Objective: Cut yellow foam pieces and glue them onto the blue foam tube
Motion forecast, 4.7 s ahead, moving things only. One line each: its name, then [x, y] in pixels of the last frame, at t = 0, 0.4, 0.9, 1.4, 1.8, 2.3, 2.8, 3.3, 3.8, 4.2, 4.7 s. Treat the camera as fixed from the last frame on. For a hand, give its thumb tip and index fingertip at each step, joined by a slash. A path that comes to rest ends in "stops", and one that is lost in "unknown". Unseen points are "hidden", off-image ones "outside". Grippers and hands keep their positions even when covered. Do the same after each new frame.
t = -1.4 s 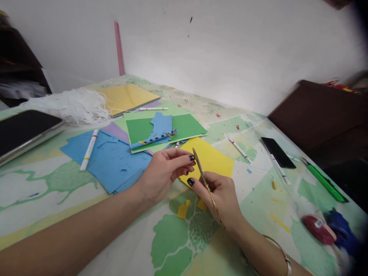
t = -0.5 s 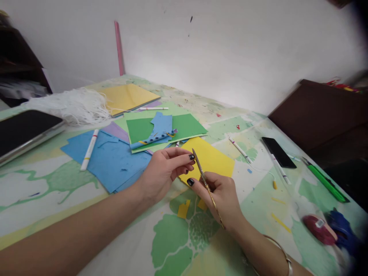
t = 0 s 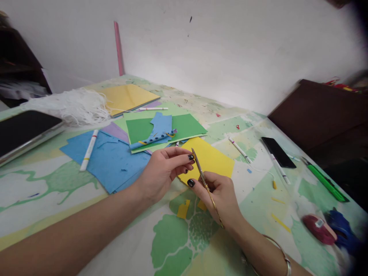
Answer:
gold-handled scissors: [205, 184] [206, 184] [206, 184] [206, 184] [211, 180] [222, 183] [220, 186] stops
right hand: [189, 180]/[208, 194] [190, 181]/[206, 195] [190, 180]/[206, 194] [190, 180]/[207, 195] [195, 178]/[211, 191] [209, 183]/[217, 196] [208, 198]/[221, 200] [205, 199]/[219, 199] [204, 198]/[217, 199] stops

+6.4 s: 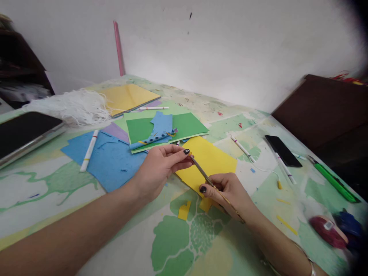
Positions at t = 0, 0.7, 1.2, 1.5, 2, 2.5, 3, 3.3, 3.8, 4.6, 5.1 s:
tiny yellow foam piece: [190, 155] [191, 156] [191, 157] [191, 157] [191, 157] [191, 157] [191, 156] [191, 156] [188, 164] [187, 167] [187, 167]
left hand: [190, 150]/[189, 152] [189, 152]/[188, 154] [189, 153]/[190, 154] [190, 153]/[190, 154] [190, 153]/[190, 154] [190, 153]/[191, 154] [189, 152]/[189, 153] [190, 152]/[189, 153] [192, 158]/[192, 160] [192, 161]/[193, 162] [193, 161]/[193, 163]
right hand: [196, 191]/[217, 196] [194, 191]/[212, 196] [194, 192]/[215, 196] [194, 193]/[217, 197] [194, 191]/[214, 197] [194, 191]/[213, 197] [195, 191]/[218, 195] [198, 189]/[218, 194] [205, 201]/[217, 205] [203, 208]/[217, 206] [202, 208]/[217, 206]

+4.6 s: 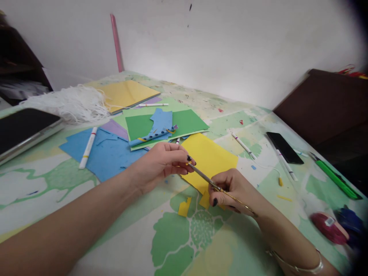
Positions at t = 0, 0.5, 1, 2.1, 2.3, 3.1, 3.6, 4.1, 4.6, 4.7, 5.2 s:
gold-handled scissors: [217, 187] [217, 187] [217, 187] [216, 179] [212, 181] [210, 178] [210, 178] [213, 178] [218, 172] [219, 172] [226, 167]
tiny yellow foam piece: [187, 163] [187, 164] [188, 163] [193, 153] [195, 155] [196, 157] [197, 158] [196, 157] [194, 159] stops
left hand: [192, 157]/[193, 159] [193, 158]/[193, 159] [194, 157]/[194, 159] [192, 148]/[192, 150] [193, 151]/[194, 151] [193, 156]/[195, 152] [193, 157]/[195, 153] [191, 156]/[192, 154] [190, 156]/[191, 155] [188, 157]/[190, 154] [187, 158]/[192, 154]
right hand: [204, 205]/[218, 203] [203, 205]/[217, 203] [203, 205]/[218, 203] [200, 185]/[216, 191] [195, 184]/[215, 192] [192, 181]/[217, 191] [193, 181]/[218, 191] [195, 178]/[219, 191] [201, 175]/[219, 186] [202, 173]/[219, 185] [212, 165]/[226, 179]

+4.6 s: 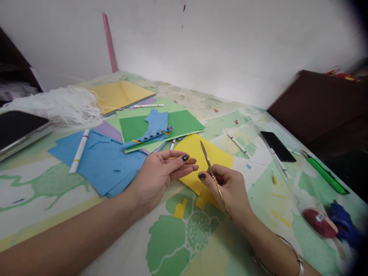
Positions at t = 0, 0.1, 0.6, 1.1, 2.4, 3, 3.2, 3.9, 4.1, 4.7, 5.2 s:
gold-handled scissors: [213, 173] [213, 173] [220, 168] [224, 163] [244, 175] stops
tiny yellow foam piece: [189, 160] [188, 160] [186, 160] [189, 165] [197, 182] [198, 183] stops
left hand: [185, 157]/[186, 156] [183, 158]/[186, 155] [182, 159]/[187, 155] [190, 164]/[191, 160] [201, 188]/[197, 171] [201, 182]/[198, 177] [198, 182]/[198, 178] [197, 185]/[202, 184] [199, 185]/[203, 182] [202, 185]/[198, 179] [199, 183]/[198, 178]
right hand: [196, 177]/[214, 186] [198, 174]/[214, 185] [207, 166]/[221, 179] [224, 167]/[223, 166] [201, 184]/[198, 180] [202, 184]/[205, 178] [203, 185]/[205, 179] [204, 187]/[205, 178] [205, 187]/[205, 178] [202, 186]/[204, 179] [201, 185]/[203, 180]

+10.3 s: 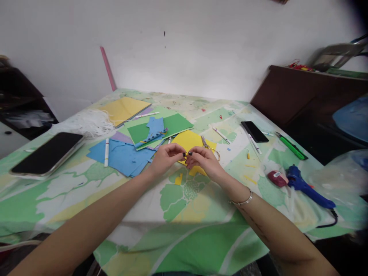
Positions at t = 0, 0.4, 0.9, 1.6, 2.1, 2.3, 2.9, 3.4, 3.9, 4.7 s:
tiny yellow foam piece: [185, 156] [186, 158] [186, 159] [183, 151] [178, 146] [180, 148] [182, 154] [184, 156] [186, 160] [191, 169]
blue hot glue gun: [305, 186] [305, 186] [305, 186] [305, 186] [305, 186] [307, 182] [302, 178] [307, 183] [318, 166] [220, 171]
left hand: [186, 155]/[186, 154] [186, 157]/[187, 156] [186, 158]/[185, 156] [184, 151]/[181, 149] [178, 144]/[175, 145] [179, 145]/[177, 146] [177, 154]/[181, 156] [179, 156]/[182, 158] [180, 165]/[186, 165] [188, 180]/[191, 174]
right hand: [189, 155]/[188, 157] [188, 159]/[189, 158] [189, 160]/[189, 159] [229, 150]/[229, 149] unknown

